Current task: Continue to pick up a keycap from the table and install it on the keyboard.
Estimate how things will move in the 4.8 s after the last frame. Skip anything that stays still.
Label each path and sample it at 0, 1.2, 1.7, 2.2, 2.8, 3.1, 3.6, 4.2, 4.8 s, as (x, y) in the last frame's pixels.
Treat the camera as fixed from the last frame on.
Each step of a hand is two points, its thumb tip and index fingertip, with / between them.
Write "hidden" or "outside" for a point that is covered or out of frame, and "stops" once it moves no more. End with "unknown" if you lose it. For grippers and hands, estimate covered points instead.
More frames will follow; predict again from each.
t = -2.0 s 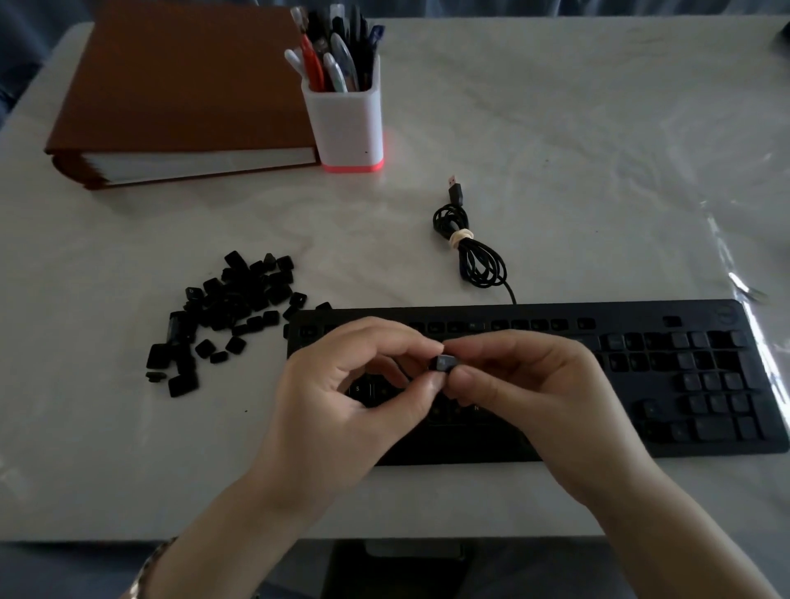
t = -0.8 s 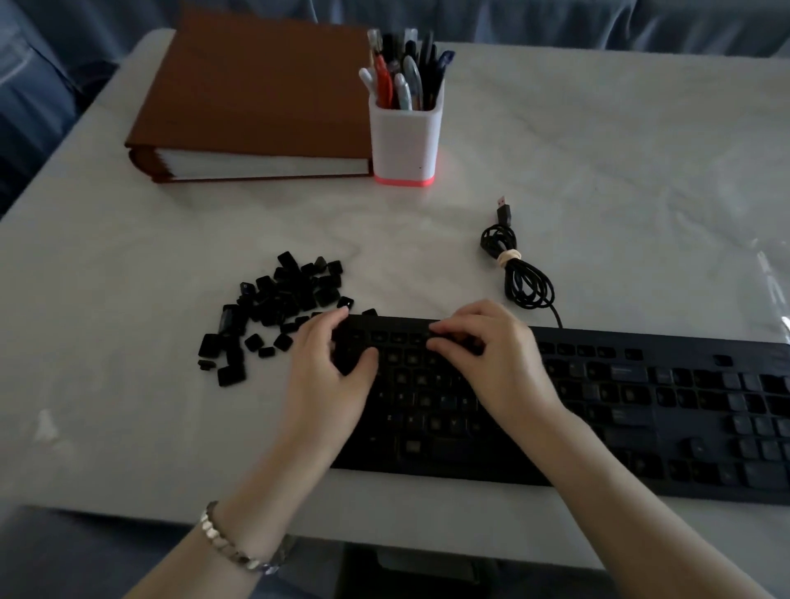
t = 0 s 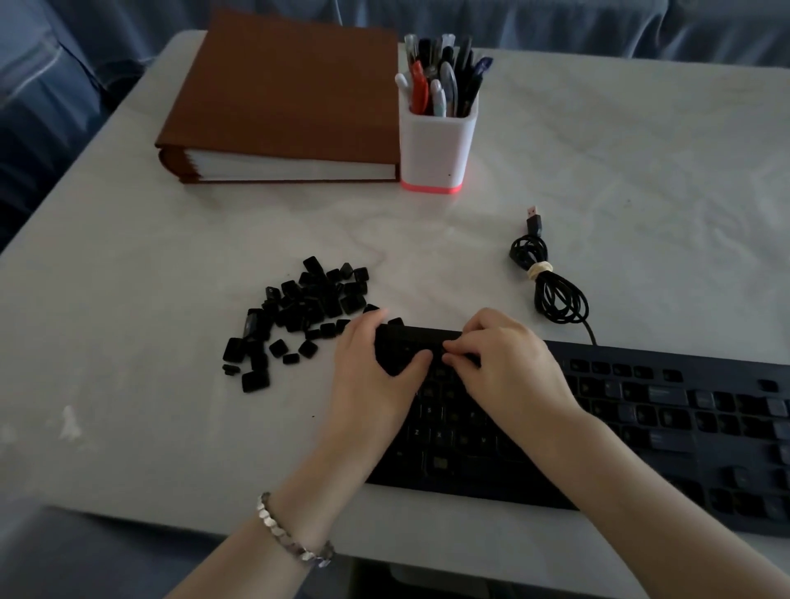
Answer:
black keyboard: (605, 426) (605, 426) (593, 428) (593, 434) (610, 441) stops
small black keycap: (448, 352) (459, 365) (459, 365) (459, 365) (459, 365) (459, 365) (459, 365) hidden hidden
square black keycap: hidden hidden hidden hidden (366, 364) (362, 354) (359, 337) (473, 352) (506, 364)
square black keycap: hidden hidden hidden hidden hidden (354, 357) (353, 357) (456, 378) (482, 373)
left hand: (427, 343)/(389, 298) (360, 380)/(374, 352) (359, 392)/(368, 382) (367, 373)/(383, 330) (383, 360)/(395, 332) (370, 352)/(369, 336) (352, 333)/(360, 323) (481, 364)/(476, 341) (497, 399)/(503, 352)
right hand: (445, 346)/(436, 339) (449, 323)/(439, 329) (466, 325)/(450, 326) (465, 333)/(450, 337) (480, 340)/(464, 343) (480, 340)/(463, 344) (478, 342)/(463, 341) (475, 379)/(465, 341) (504, 400)/(507, 364)

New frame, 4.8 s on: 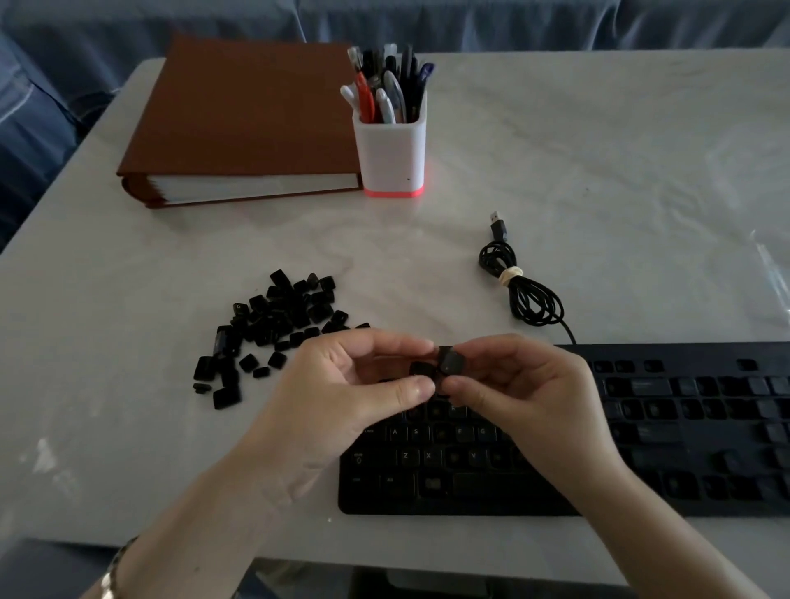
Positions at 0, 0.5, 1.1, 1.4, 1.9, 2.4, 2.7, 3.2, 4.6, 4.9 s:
square black keycap: (449, 361) (533, 391) outside outside outside outside outside outside stops
square black keycap: (422, 372) (446, 375) (521, 375) (522, 375) (519, 371) stops
left hand: (436, 395)/(442, 349) (466, 384)/(466, 361) (536, 387)/(546, 363) (533, 389)/(540, 363) (529, 386)/(535, 362) (528, 387)/(533, 365) (526, 389)/(531, 363) stops
right hand: (448, 396)/(450, 360) (525, 410)/(527, 374) (788, 392)/outside (788, 401)/outside (779, 401)/outside outside outside/(787, 381) outside outside outside

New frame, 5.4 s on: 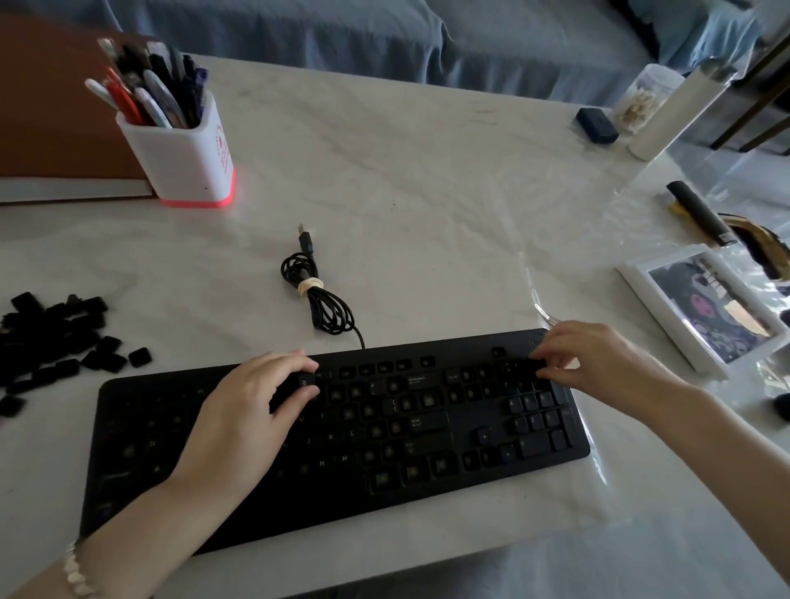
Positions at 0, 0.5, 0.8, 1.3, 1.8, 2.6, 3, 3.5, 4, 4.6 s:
square black keycap: (305, 379) (305, 380) (305, 379) (306, 379) (289, 377) (222, 417) (204, 420) (186, 435) (199, 426) (182, 428)
left hand: (312, 394)/(318, 369) (312, 398)/(317, 373) (312, 400)/(316, 373) (315, 396)/(318, 366) (318, 402)/(301, 350) (105, 436)/(98, 401) (127, 441)/(111, 385) (125, 439)/(108, 383) (125, 428)/(117, 372) (127, 430)/(112, 372)
right hand: (539, 376)/(528, 364) (539, 375)/(526, 364) (531, 375)/(522, 360) (530, 368)/(532, 356) (310, 374)/(292, 373) (221, 414)/(187, 406) (195, 437)/(182, 407) (174, 446)/(174, 413) (198, 442)/(188, 419) (174, 433)/(177, 420)

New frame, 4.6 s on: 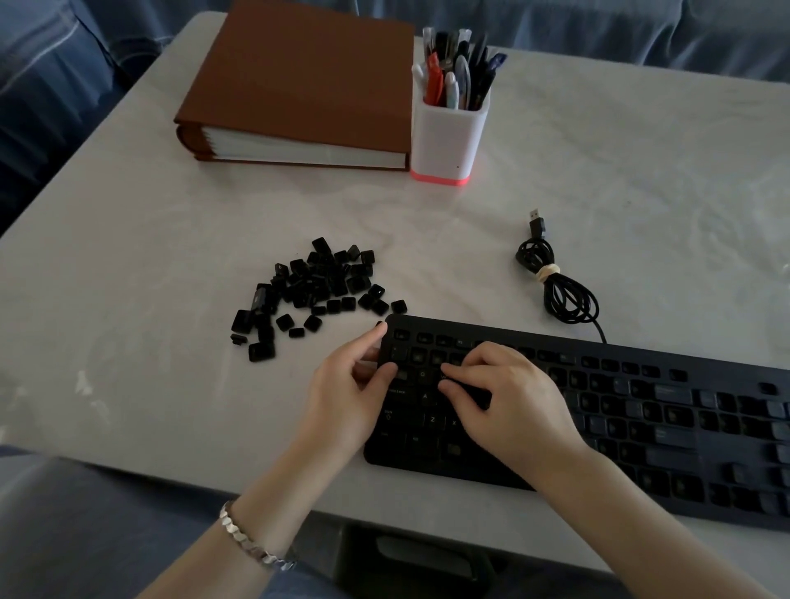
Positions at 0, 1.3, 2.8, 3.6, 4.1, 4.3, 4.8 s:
small narrow black keycap: (296, 332) (296, 330) (497, 361) (488, 385) (398, 324) (394, 329) (392, 332)
square black keycap: (312, 324) (314, 322) (553, 381) (531, 383) (445, 332) hidden hidden
left hand: (389, 365)/(388, 316) (293, 332)/(292, 327) (490, 372)/(507, 348) (487, 394)/(496, 385) (373, 324)/(379, 307) (385, 331)/(386, 318) (385, 339)/(393, 325)
right hand: (442, 380)/(438, 369) (309, 315)/(295, 303) (502, 385)/(503, 353) (472, 397)/(477, 377) (406, 330)/(395, 314) (401, 331)/(392, 310) (397, 332)/(392, 319)

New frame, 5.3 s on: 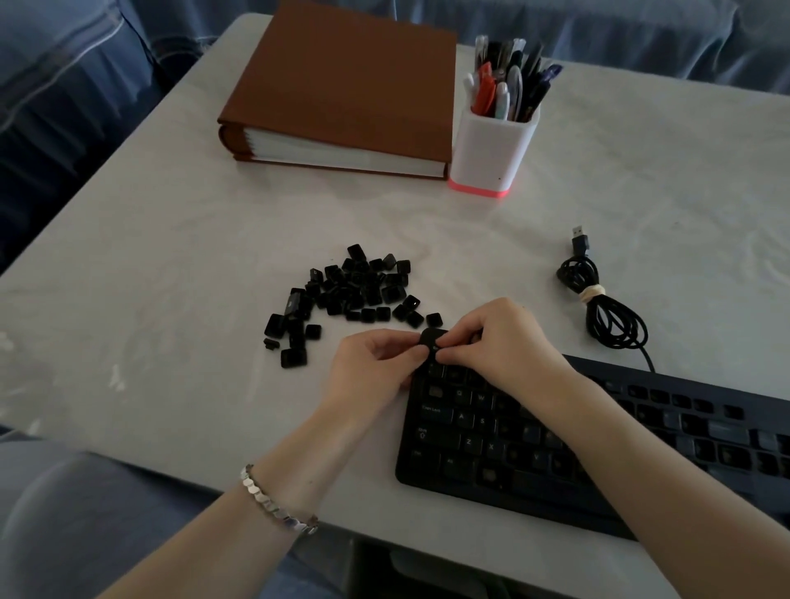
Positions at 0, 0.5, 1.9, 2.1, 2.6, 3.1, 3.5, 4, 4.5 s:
square black keycap: hidden hidden (649, 371) (648, 371) (679, 400) outside outside outside outside
left hand: (424, 348)/(430, 337) (435, 341)/(429, 335) (427, 346)/(424, 339) (428, 347)/(426, 339) (432, 349)/(427, 323) (662, 452)/(620, 381) (657, 461)/(609, 380) stops
right hand: (432, 348)/(428, 339) (443, 339)/(431, 343) (600, 384)/(565, 351) (581, 394)/(572, 345) (604, 411)/(607, 366) outside outside (784, 564)/outside outside

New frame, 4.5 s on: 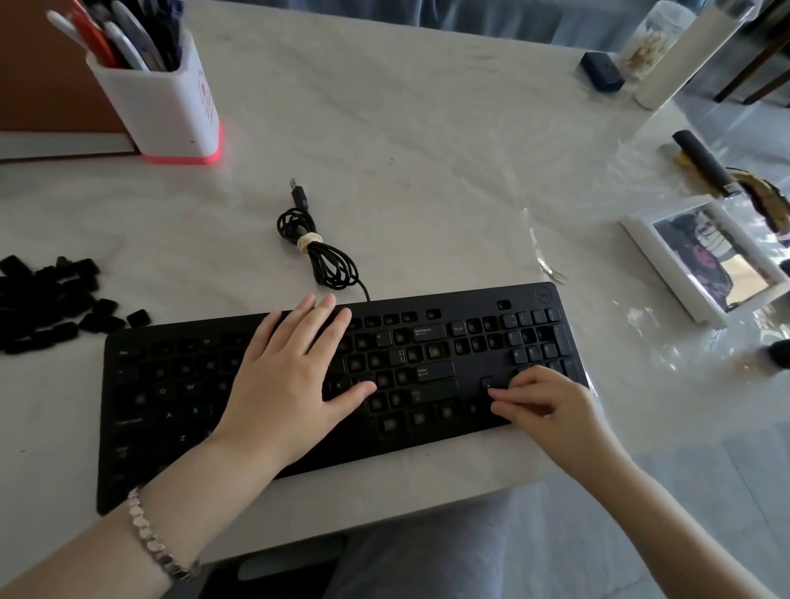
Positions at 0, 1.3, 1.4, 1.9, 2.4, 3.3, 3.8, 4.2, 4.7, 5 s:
square black keycap: (496, 400) hidden hidden hidden hidden (474, 411) stops
wide black keycap: outside outside outside outside outside (231, 438) (220, 460) (217, 464) (211, 462) (202, 461)
square black keycap: (138, 319) (138, 319) (132, 319) (104, 319) (147, 288) hidden hidden hidden hidden hidden
left hand: (373, 377)/(342, 320) outside outside outside (30, 367)/outside (138, 404)/(93, 350) (218, 466)/(99, 381) (213, 469)/(88, 376) (213, 461)/(118, 367) (211, 448)/(133, 362)
right hand: (487, 406)/(481, 398) (74, 333)/(123, 290) (90, 348)/(129, 302) (99, 323)/(93, 313) (130, 282)/(105, 273) (222, 456)/(218, 425) (214, 469)/(221, 445) (210, 482)/(212, 454) (208, 455)/(201, 447) (201, 449)/(200, 448)

